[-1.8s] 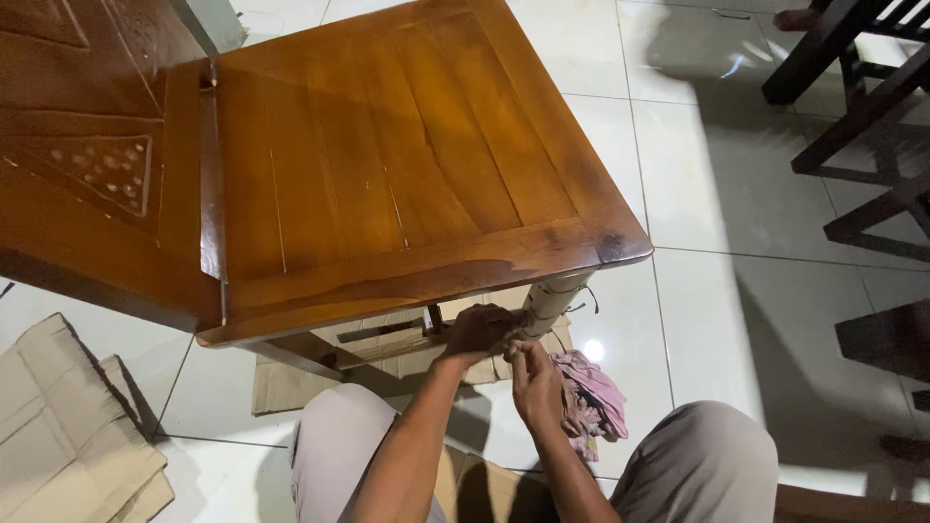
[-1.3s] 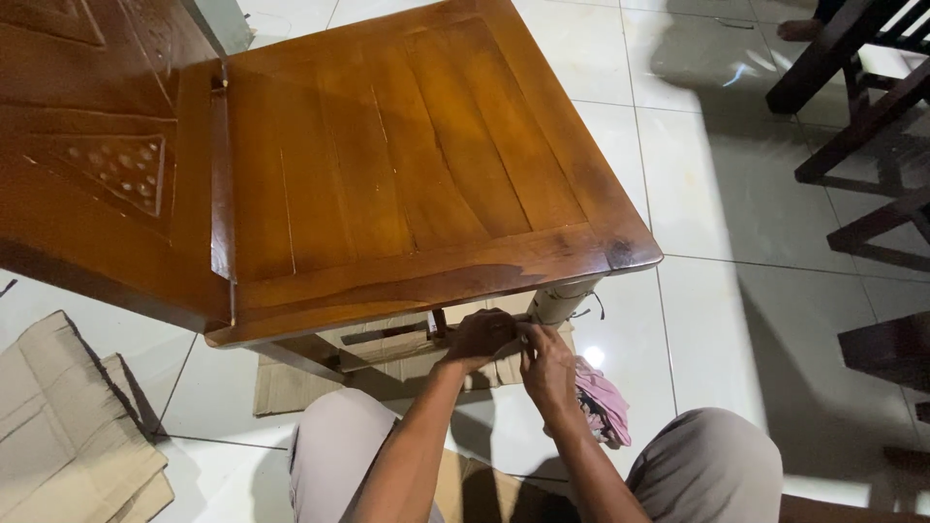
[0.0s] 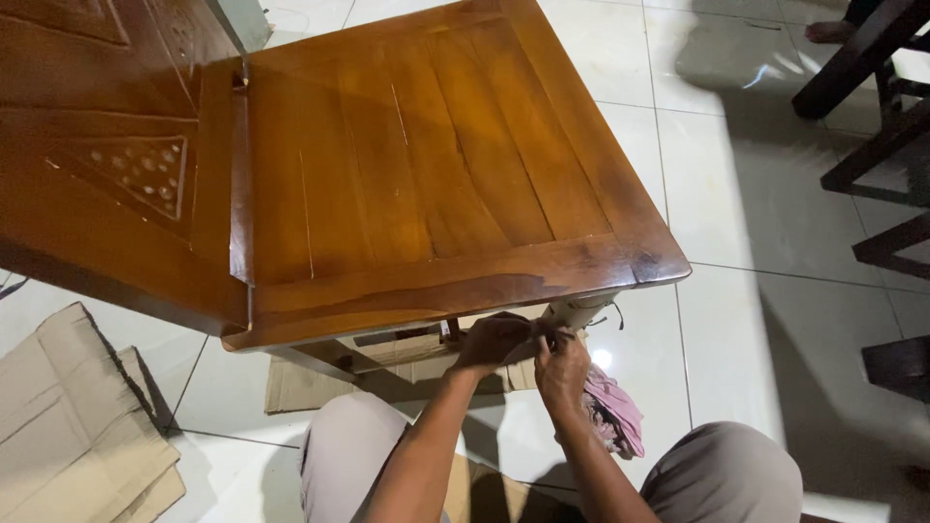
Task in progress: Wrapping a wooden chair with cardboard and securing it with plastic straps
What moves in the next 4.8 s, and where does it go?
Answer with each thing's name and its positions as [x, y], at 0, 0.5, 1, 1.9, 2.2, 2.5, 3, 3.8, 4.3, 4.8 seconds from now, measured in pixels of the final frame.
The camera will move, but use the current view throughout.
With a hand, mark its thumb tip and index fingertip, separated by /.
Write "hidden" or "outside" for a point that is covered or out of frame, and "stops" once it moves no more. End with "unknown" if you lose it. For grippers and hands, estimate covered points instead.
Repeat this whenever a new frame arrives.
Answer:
black plastic strap: [536, 331] [525, 339] [527, 331] [528, 342] [523, 358] [526, 363] [523, 359] [521, 349] stops
left hand: [527, 334]/[529, 331] [514, 318]/[519, 316] [528, 301]/[526, 299] [520, 312]/[517, 301] [515, 326]/[509, 322] [519, 320]/[506, 312] [515, 361]/[515, 369] [511, 356]/[511, 360] stops
right hand: [538, 332]/[540, 337] [528, 344]/[536, 349] [525, 343]/[524, 342] [529, 350]/[535, 340] [530, 362]/[532, 354] [530, 367]/[526, 378] [529, 366]/[526, 378] [531, 355]/[524, 353] [527, 346]/[531, 354] [526, 342]/[524, 349]

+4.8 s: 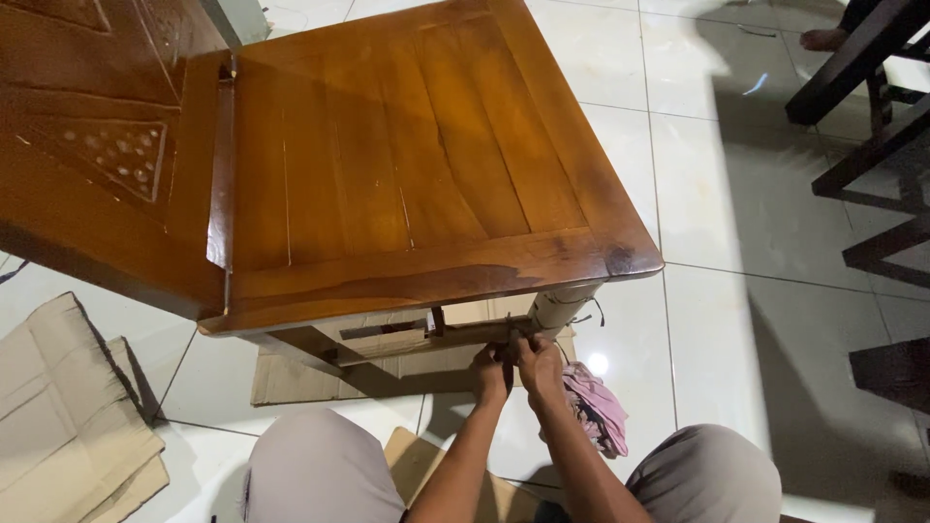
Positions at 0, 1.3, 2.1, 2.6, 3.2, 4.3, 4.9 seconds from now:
left hand: [502, 349]/[507, 352] [506, 348]/[501, 341] [511, 343]/[506, 335] [514, 339]/[509, 332] [502, 333]/[508, 324] [506, 320]/[505, 324] [515, 296]/[511, 308]
right hand: [519, 336]/[516, 344] [509, 347]/[504, 351] [524, 344]/[525, 351] [526, 343]/[530, 345] [517, 343]/[516, 349] [514, 360]/[516, 357] [517, 350]/[519, 356]

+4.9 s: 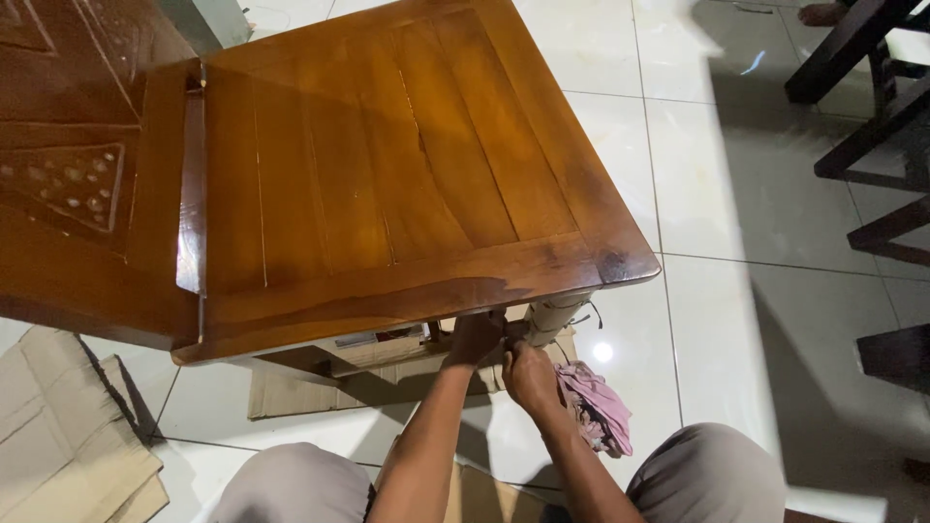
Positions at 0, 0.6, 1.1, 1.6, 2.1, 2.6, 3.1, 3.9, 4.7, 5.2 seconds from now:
left hand: [505, 299]/[501, 311] [497, 305]/[499, 313] [496, 308]/[497, 320] [500, 309]/[500, 317] [501, 323]/[502, 315] [506, 334]/[503, 309] [507, 341]/[500, 313] [499, 345]/[493, 316] [504, 337]/[505, 337] [503, 340]/[500, 336]

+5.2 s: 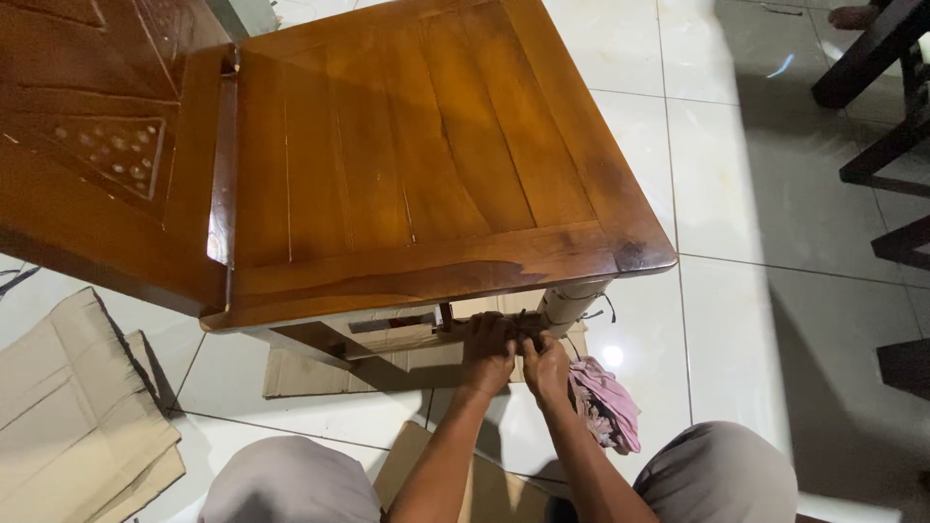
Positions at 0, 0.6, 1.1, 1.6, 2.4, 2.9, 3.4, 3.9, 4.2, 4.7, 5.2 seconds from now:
left hand: [515, 334]/[512, 330] [508, 336]/[514, 326] [466, 371]/[463, 363] [399, 441]/[400, 440] outside outside outside outside outside outside outside
right hand: [524, 338]/[526, 347] [524, 359]/[523, 364] [482, 394]/[482, 401] [422, 429]/[421, 435] outside outside outside outside outside outside outside

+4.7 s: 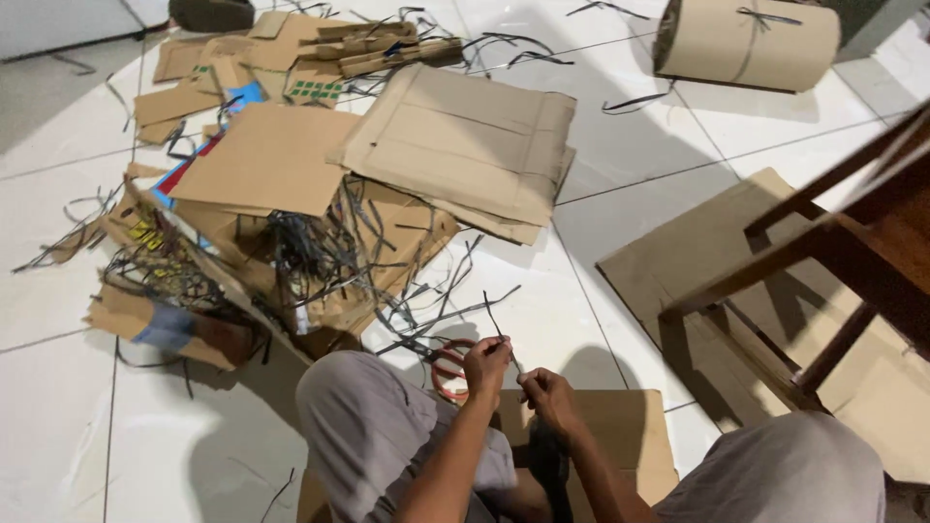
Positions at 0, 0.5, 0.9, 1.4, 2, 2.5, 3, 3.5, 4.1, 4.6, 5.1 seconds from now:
thin black plastic strap: [506, 344] [486, 343] [491, 349] [530, 372] [530, 372] [530, 372] [530, 372] hidden hidden hidden hidden
black plastic strap: hidden hidden hidden [419, 298] [545, 320] [669, 418] [767, 450] hidden hidden hidden hidden
folded cardboard wrapping strip: [766, 363] [766, 363] [766, 363] [766, 363] [766, 363] [766, 363] [766, 363] [768, 386] [760, 378] [744, 379] [768, 375]
left hand: [506, 344]/[509, 343] [484, 336]/[485, 337] [485, 335]/[479, 333] [441, 328]/[433, 317] [535, 343]/[541, 330] [647, 429]/[646, 429] [733, 402]/[736, 392] [747, 364]/[744, 368] [770, 345]/[770, 349] [751, 348]/[750, 359] [752, 365]/[770, 362]
right hand: [522, 382]/[522, 393] [517, 394]/[519, 408] [531, 400]/[538, 408] [532, 408]/[535, 403] [561, 361]/[554, 355] [692, 405]/[677, 391] [775, 447]/[778, 443] [773, 373]/[783, 376] [755, 373]/[770, 378] [754, 384]/[763, 391] [765, 387]/[771, 388]

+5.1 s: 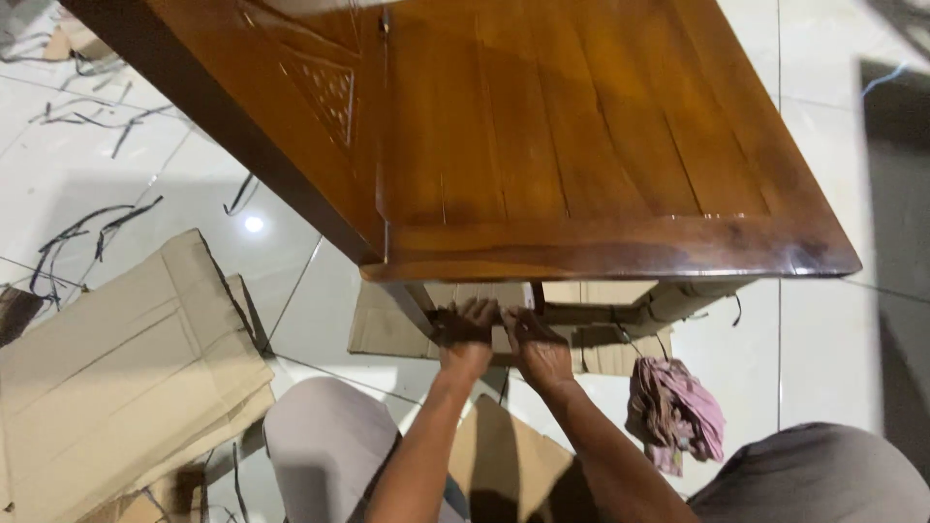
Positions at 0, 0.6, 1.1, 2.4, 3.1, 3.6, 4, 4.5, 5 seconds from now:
black plastic strap: hidden [534, 390] [514, 365] [493, 349] [485, 337] [489, 345] [483, 344] [487, 336] [489, 336]
folded cardboard wrapping strip: [509, 312] [523, 327] stops
left hand: [488, 328]/[496, 312] [493, 328]/[497, 320] [492, 333]/[501, 328] [501, 303]/[482, 308] [485, 313]/[483, 312] [489, 324]/[486, 327] [485, 330]/[480, 328] [487, 351]/[484, 353] [485, 353]/[479, 355]
right hand: [507, 337]/[513, 329] [542, 399]/[533, 403] [526, 342]/[518, 336] [493, 335]/[493, 335] [489, 365]/[484, 356] [496, 363]/[496, 358] [487, 373]/[483, 366] [488, 376]/[482, 372] [489, 340]/[495, 336]

